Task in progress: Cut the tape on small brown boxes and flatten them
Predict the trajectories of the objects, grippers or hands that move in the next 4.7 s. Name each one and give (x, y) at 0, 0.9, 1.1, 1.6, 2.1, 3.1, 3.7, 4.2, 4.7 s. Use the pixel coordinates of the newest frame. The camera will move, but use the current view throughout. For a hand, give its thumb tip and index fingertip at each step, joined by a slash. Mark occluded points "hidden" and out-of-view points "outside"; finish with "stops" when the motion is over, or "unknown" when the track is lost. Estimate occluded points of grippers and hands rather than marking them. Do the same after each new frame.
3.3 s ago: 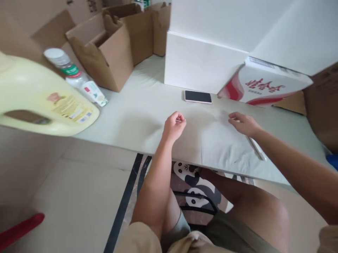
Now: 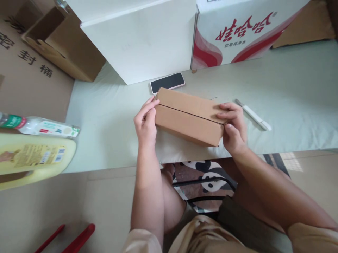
small brown cardboard box: (189, 117) (184, 115) (186, 118) (241, 109) (220, 91) (199, 129) (199, 129) (210, 125) (212, 122)
white utility knife: (255, 116) (255, 116) (255, 116) (255, 116) (255, 116) (240, 105) (235, 112) (312, 102) hidden
left hand: (154, 107)/(159, 102) (137, 112)/(120, 91) (143, 113)/(120, 91) unknown
right hand: (227, 126)/(215, 116) (222, 124)/(219, 104) (228, 124)/(230, 102) (288, 130)/(291, 81) (236, 119)/(243, 86) (232, 116)/(236, 102) (237, 106)/(243, 94) (276, 101)/(276, 93) unknown

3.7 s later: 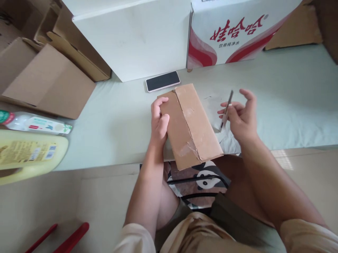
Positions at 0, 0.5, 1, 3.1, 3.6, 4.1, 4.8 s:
small brown cardboard box: (189, 126) (199, 122) (201, 119) (203, 119) (203, 119) (198, 121) (186, 106)
white utility knife: (227, 111) (295, 103) hidden hidden (240, 114) (218, 111) (218, 111)
left hand: (169, 113)/(167, 100) (174, 116)/(172, 100) (177, 116)/(173, 101) (178, 116)/(172, 101) (176, 116)/(170, 101) (171, 118)/(166, 104) unknown
right hand: (228, 105)/(234, 94) (264, 101)/(263, 94) unknown

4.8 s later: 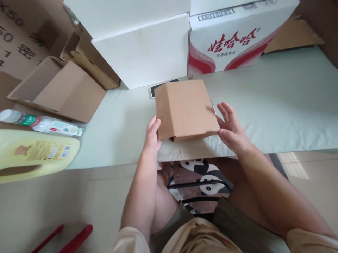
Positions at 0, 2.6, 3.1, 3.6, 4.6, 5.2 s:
small brown cardboard box: (186, 110) (207, 111) (203, 116) (320, 107) hidden hidden

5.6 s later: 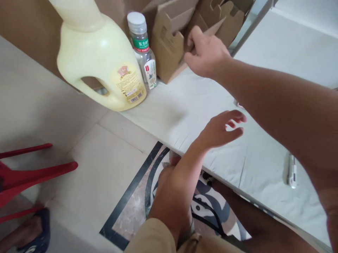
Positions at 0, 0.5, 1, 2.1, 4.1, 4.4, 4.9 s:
small brown cardboard box: (182, 39) (244, 105) (241, 101) (274, 113) (277, 151) (278, 151) (280, 153)
left hand: (241, 129)/(246, 123) (211, 100)/(210, 90) (259, 122)/(256, 106) (298, 157)/(297, 144) (279, 130)/(282, 133) (281, 130)/(284, 130) (280, 130)/(284, 130)

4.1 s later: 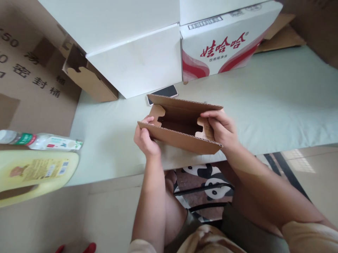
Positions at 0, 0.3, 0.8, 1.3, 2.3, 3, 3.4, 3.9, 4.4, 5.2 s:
right hand: (209, 117)/(199, 120) (208, 120)/(205, 129) (208, 119)/(206, 129) (208, 120)/(207, 128) (208, 120)/(207, 129) (207, 120)/(207, 129) (207, 120)/(207, 129) (207, 119)/(207, 128) (207, 119)/(207, 128) (207, 117)/(203, 125)

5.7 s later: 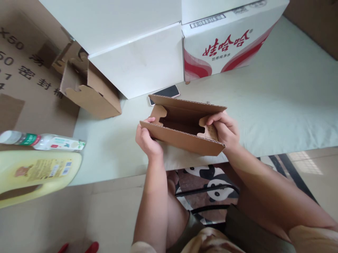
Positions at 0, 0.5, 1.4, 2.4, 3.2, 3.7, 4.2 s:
small brown cardboard box: (184, 127) (184, 127) (185, 127) (187, 126) (187, 126) (186, 126) (189, 134)
left hand: (143, 129)/(154, 120) (142, 128)/(154, 121) (143, 128)/(154, 121) (142, 128)/(154, 122) (143, 128)/(154, 121) (142, 128)/(154, 121) (152, 120)/(157, 124)
right hand: (211, 119)/(208, 128) (212, 120)/(208, 128) (211, 121)/(208, 128) (212, 119)/(209, 128) (212, 119)/(209, 129) (212, 119)/(209, 129) (220, 139)/(205, 128)

